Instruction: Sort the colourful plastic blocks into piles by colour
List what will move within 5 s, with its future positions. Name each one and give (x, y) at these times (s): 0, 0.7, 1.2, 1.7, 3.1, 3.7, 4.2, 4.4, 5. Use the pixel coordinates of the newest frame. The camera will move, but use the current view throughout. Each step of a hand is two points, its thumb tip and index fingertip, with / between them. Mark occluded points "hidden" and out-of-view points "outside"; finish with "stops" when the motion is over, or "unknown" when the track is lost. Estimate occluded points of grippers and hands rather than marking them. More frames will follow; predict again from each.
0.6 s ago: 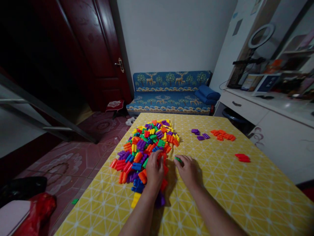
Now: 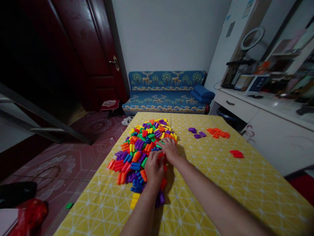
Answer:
green plastic block: (175, 159) (173, 159) (173, 159) (173, 159) (173, 159) (177, 165) (228, 152) stops
green plastic block: (160, 144) (240, 158) (230, 154) (230, 149) stops
red plastic blocks: (236, 153) (246, 165) (252, 172) hidden (254, 182) stops
left hand: (161, 157)/(164, 153) (162, 157)/(165, 153) (163, 157)/(164, 153) (163, 158)/(165, 154) (163, 158)/(165, 153) (167, 161)/(170, 158) (165, 160)/(167, 157) (165, 160)/(167, 156) (170, 163)/(171, 162)
right hand: (161, 147)/(155, 143) (237, 158)/(238, 158) (231, 154)/(230, 150) unknown

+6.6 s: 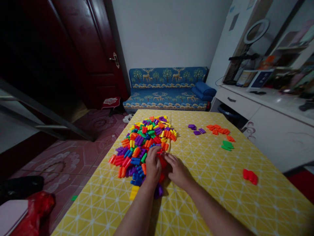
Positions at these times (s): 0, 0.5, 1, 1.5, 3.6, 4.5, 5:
orange plastic block: (162, 155) (181, 150) (223, 131) (223, 131) hidden hidden hidden
blue plastic block: hidden hidden hidden (155, 148) (156, 148) (175, 156) (197, 143)
left hand: (157, 159)/(163, 149) (164, 157)/(169, 155) (164, 157)/(169, 155) (161, 158)/(168, 155) (154, 151)/(161, 144) (167, 161)/(173, 155) (165, 159)/(169, 158)
right hand: (170, 169)/(163, 155) (182, 152)/(183, 148) (195, 143)/(197, 141) (179, 152)/(177, 144) unknown

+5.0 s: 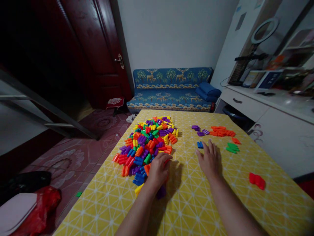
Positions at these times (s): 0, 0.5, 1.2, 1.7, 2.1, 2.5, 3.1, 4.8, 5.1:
blue plastic block: (200, 144) (199, 145) (174, 162) stops
orange plastic block: (139, 151) (140, 151) (183, 164) (179, 153) (181, 175) stops
green plastic block: hidden hidden hidden hidden hidden hidden (165, 144) (231, 152) (236, 155)
left hand: (168, 159)/(172, 158) (140, 153)/(141, 148) (183, 162)/(186, 163) (181, 162)/(181, 158) (156, 141)/(159, 135) (155, 138)/(160, 130) (167, 145)/(171, 143) (178, 158)/(178, 157) (177, 157)/(177, 156)
right hand: (197, 150)/(201, 143) (195, 152)/(197, 146) (185, 161)/(180, 157) (182, 157)/(178, 150) (181, 155)/(185, 145) (180, 155)/(175, 150) (175, 167)/(170, 157) (226, 152)/(235, 148) (221, 151)/(224, 150)

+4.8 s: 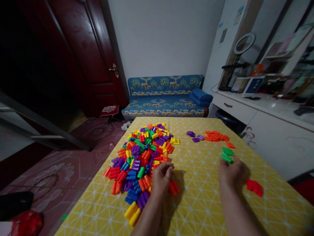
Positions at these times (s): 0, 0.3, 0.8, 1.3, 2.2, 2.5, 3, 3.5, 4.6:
green plastic block: (227, 158) (232, 161) stops
blue plastic block: hidden hidden hidden hidden (208, 153) (202, 158) (201, 158) (200, 158) (166, 194)
left hand: (173, 168)/(173, 166) (172, 167)/(173, 166) (147, 152)/(150, 145) (147, 148)/(150, 146) (170, 168)/(174, 166) (164, 175)/(172, 167) (173, 181)/(172, 172) (175, 181)/(172, 173) (169, 175)/(166, 168)
right hand: (222, 157)/(230, 154) (216, 158)/(220, 155) (186, 162)/(182, 161) (187, 162)/(183, 160) (206, 154)/(208, 148) (204, 160)/(202, 154) (202, 160)/(202, 152) (202, 159)/(201, 153) (172, 180)/(172, 175)

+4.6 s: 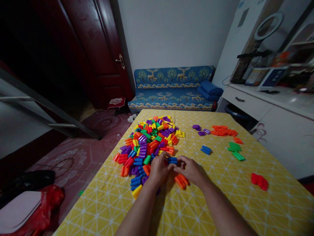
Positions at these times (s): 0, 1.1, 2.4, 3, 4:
blue plastic block: (172, 161) (177, 161) (169, 172) stops
left hand: (173, 164)/(171, 158) (174, 162)/(174, 154) (170, 145)/(174, 140) (167, 148)/(169, 148) (161, 157)/(163, 150)
right hand: (176, 168)/(176, 164) (176, 167)/(174, 157) (181, 153)/(175, 156) (185, 152)/(178, 154) (169, 159)/(167, 151)

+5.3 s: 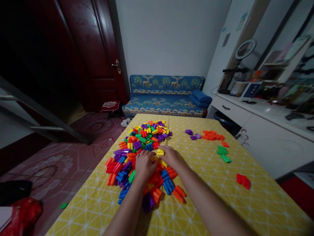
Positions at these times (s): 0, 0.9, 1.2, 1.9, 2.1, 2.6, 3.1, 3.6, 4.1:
yellow plastic block: (159, 152) (198, 151) stops
yellow plastic block: hidden (164, 160) (162, 160) (163, 159) (164, 161) (175, 151) (187, 157) (166, 161) (187, 159)
orange plastic block: hidden hidden hidden hidden hidden (168, 152) (183, 152) (160, 158) (160, 159)
right hand: (163, 155)/(158, 148) (172, 163)/(168, 155) (168, 167)/(161, 160) (165, 168)/(159, 160) (164, 167)/(161, 158) (180, 155)/(178, 153) (185, 157)/(185, 149) (164, 167)/(161, 153) (186, 158)/(182, 151)

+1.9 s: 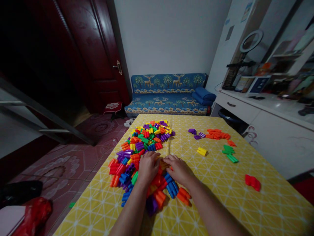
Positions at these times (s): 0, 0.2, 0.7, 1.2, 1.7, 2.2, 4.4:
yellow plastic block: (166, 160) (167, 162) (177, 152) (191, 158) (168, 162) (191, 160) (198, 154)
orange plastic block: hidden hidden (171, 152) (187, 152) (163, 159) stops
orange plastic block: (175, 173) (175, 173) (175, 173) (175, 173) (175, 173) (175, 173) (208, 132)
right hand: (168, 168)/(162, 161) (167, 168)/(164, 159) (183, 155)/(181, 153) (189, 157)/(189, 149) (167, 168)/(163, 154) (189, 158)/(185, 152) (206, 131)/(208, 127)

